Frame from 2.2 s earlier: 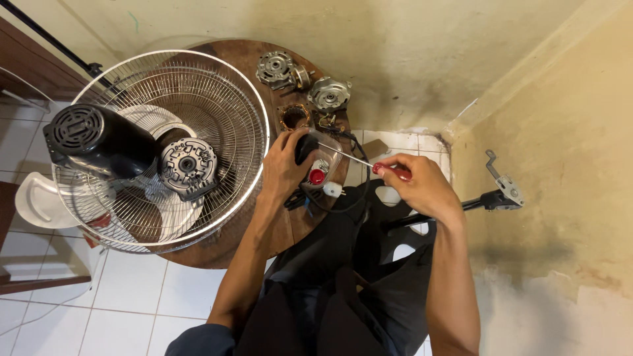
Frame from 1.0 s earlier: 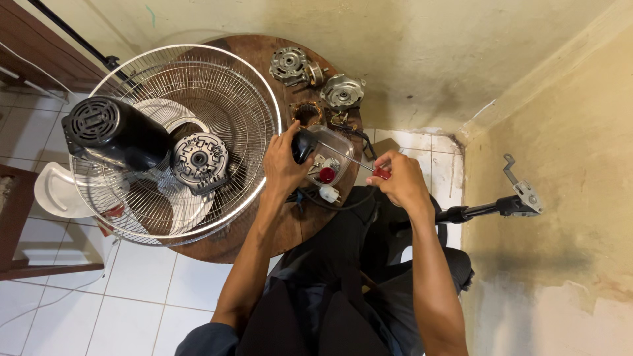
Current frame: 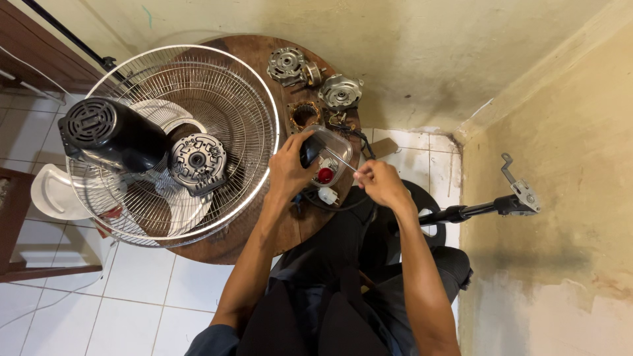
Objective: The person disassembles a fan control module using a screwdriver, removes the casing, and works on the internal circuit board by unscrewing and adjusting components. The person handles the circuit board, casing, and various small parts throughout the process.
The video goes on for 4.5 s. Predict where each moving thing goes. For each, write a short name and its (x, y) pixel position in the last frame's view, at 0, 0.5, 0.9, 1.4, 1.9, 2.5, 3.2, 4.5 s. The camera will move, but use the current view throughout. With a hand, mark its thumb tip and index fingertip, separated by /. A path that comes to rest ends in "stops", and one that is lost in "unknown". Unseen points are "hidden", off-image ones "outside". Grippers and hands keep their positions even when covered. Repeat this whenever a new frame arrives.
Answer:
red-handled screwdriver: (356, 171) (355, 170) (353, 170) (363, 162) (356, 151) (349, 162) (340, 164) (348, 194)
black plastic casing cover: (311, 150) (316, 151) (319, 152) (323, 156) (324, 166) (323, 166) (305, 144) (308, 144)
left hand: (317, 158)/(311, 131) (322, 163)/(316, 132) (324, 164)/(320, 134) (316, 162)/(323, 138) (319, 164)/(320, 161) (322, 163)/(321, 160) (309, 146)/(301, 120) (321, 149)/(312, 127)
right hand: (355, 174)/(357, 176) (352, 174)/(358, 175) (349, 169)/(352, 167) (356, 157)/(359, 157) (352, 151)/(355, 151) (344, 159)/(344, 160) (334, 162)/(335, 164) (333, 164)/(326, 169)

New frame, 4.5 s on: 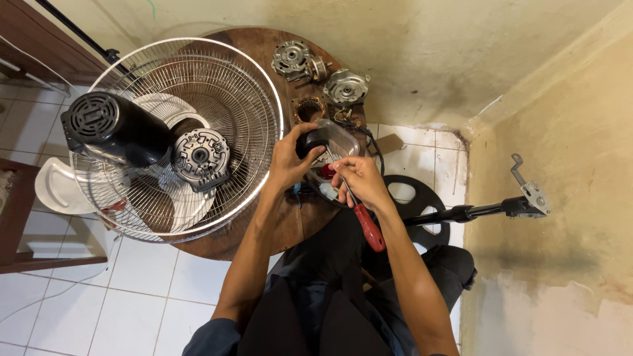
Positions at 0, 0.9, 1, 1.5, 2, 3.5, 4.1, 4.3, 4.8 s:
red-handled screwdriver: (351, 195) (358, 164) (360, 164) (351, 167) (350, 177) (351, 192) (351, 194) (350, 194) (344, 194)
black plastic casing cover: (312, 143) (305, 144) (304, 146) (314, 165) (321, 166) (339, 159) (333, 162) stops
control module with green circuit board: hidden hidden hidden hidden (308, 158) (304, 151) (299, 154) (292, 262) (292, 262)
left hand: (324, 149)/(315, 126) (315, 145)/(307, 120) (312, 144)/(307, 120) (306, 144)/(314, 125) (303, 136)/(321, 132) (306, 141)/(306, 127) (301, 148)/(299, 133) (306, 152)/(301, 133) (314, 158)/(315, 146)
right hand: (336, 164)/(329, 168) (346, 155)/(351, 160) (345, 146)/(341, 150) (306, 167)/(331, 149) (311, 159)/(326, 142) (352, 142)/(343, 136) (342, 146)/(337, 133) (343, 145)/(338, 134) (340, 145)/(333, 132)

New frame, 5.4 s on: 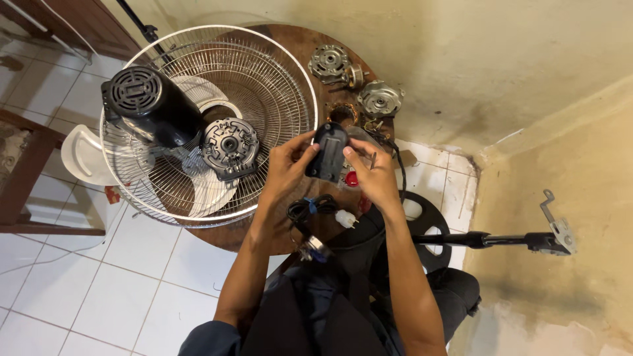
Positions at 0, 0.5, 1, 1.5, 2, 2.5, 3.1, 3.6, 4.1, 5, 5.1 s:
red-handled screwdriver: (368, 190) (340, 171) (335, 174) (343, 192) (356, 169) (371, 177) (360, 186) (396, 194) (374, 196) (420, 171) (415, 175)
black plastic casing cover: (327, 152) (294, 138) (284, 141) stops
control module with green circuit board: (315, 246) (315, 246) (315, 246) (315, 246) (315, 246) (315, 246) (321, 264) (358, 224) (355, 208) (375, 176) (370, 178)
coiled black power cord with white plug: (312, 207) (312, 207) (312, 207) (312, 207) (312, 207) (326, 229) (335, 201) (331, 164) (323, 153) (329, 200) (324, 207)
left hand: (316, 148)/(316, 131) (280, 137)/(275, 121) (307, 167)/(305, 145) (346, 186)/(351, 190) (354, 181)/(363, 176) (332, 242)/(346, 224) (335, 214)/(334, 193) (328, 148)/(337, 147) (311, 144)/(324, 143) (344, 195)/(334, 178) (336, 202)/(325, 187)
right hand: (346, 150)/(347, 139) (313, 150)/(312, 141) (317, 145)/(314, 138) (344, 145)/(340, 140) (343, 199)/(339, 190) (357, 201)/(364, 195) (341, 218)/(359, 208) (368, 220)/(384, 211) (353, 238)/(365, 200) (397, 175)/(400, 175) (393, 174)/(394, 178)

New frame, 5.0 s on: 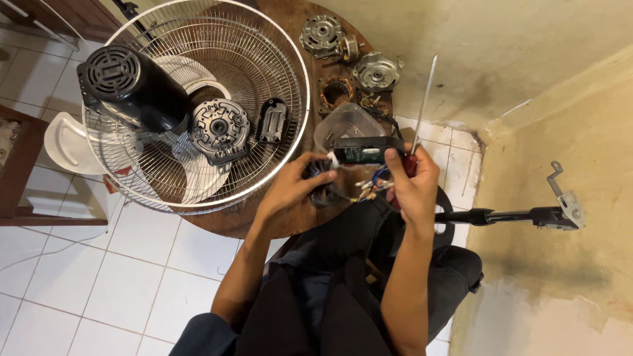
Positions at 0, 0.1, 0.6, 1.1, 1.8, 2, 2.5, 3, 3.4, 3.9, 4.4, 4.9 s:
red-handled screwdriver: (413, 146) (409, 150) (374, 169) (359, 170) (353, 173) (355, 174) (359, 171) (374, 166) (362, 183) (348, 179) (334, 168) (329, 153)
control module with green circuit board: (366, 152) (361, 155) (338, 171) (327, 173) (329, 179) (328, 180) (326, 182) (324, 181) (327, 183) stops
coiled black power cord with white plug: (320, 181) (316, 188) (303, 202) (303, 215) stops
left hand: (335, 175)/(326, 158) (327, 183)/(318, 168) (314, 202)/(290, 175) (311, 195)/(304, 169) (315, 189)/(310, 164) (314, 186)/(316, 170) (310, 178)/(314, 166) (308, 175)/(315, 165) (308, 178)/(317, 166) (310, 182)/(317, 170) (311, 182)/(318, 172) (313, 182)/(317, 175)
right hand: (390, 151)/(394, 152) (385, 150)/(387, 156) (357, 167)/(362, 185) (342, 167)/(349, 187) (339, 180)/(344, 184) (343, 184)/(356, 181) (356, 192)/(367, 176) (377, 165)/(404, 153) (367, 188)/(393, 169) (350, 183)/(376, 160) (329, 170)/(351, 142) (319, 148)/(324, 135)

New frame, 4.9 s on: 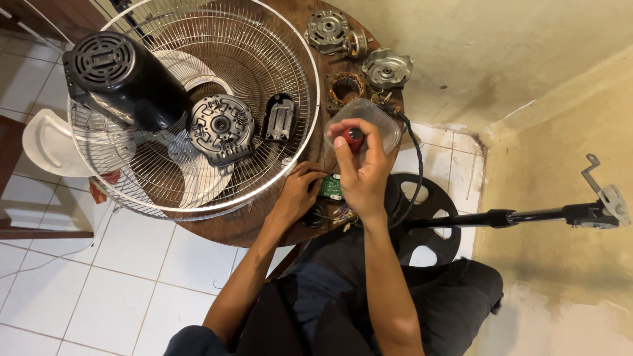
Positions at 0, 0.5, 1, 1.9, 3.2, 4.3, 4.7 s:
red-handled screwdriver: (349, 143) (344, 147) (343, 144) (358, 154) (355, 152) stops
right hand: (338, 138)/(343, 123) (339, 134)/(341, 133) (340, 140)/(362, 130) (354, 152)/(377, 138) (342, 143)/(367, 129) (344, 142)/(360, 122) (343, 139)/(364, 122)

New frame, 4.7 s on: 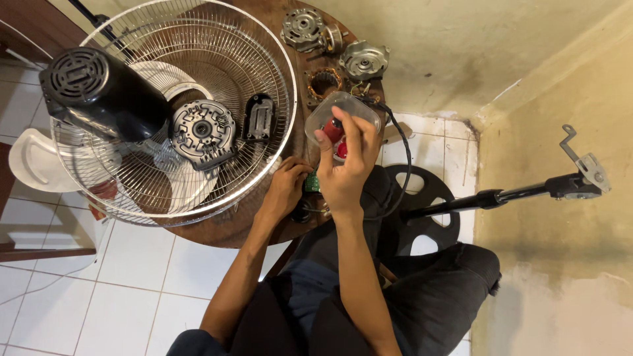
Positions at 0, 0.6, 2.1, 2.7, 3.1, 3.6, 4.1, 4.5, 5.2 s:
right hand: (316, 131)/(335, 112) (313, 125)/(331, 115) (314, 131)/(337, 116) (317, 124)/(332, 113) (312, 131)/(332, 118) (311, 131)/(325, 113) (303, 136)/(320, 116) (313, 138)/(321, 118) (323, 132)/(337, 119)

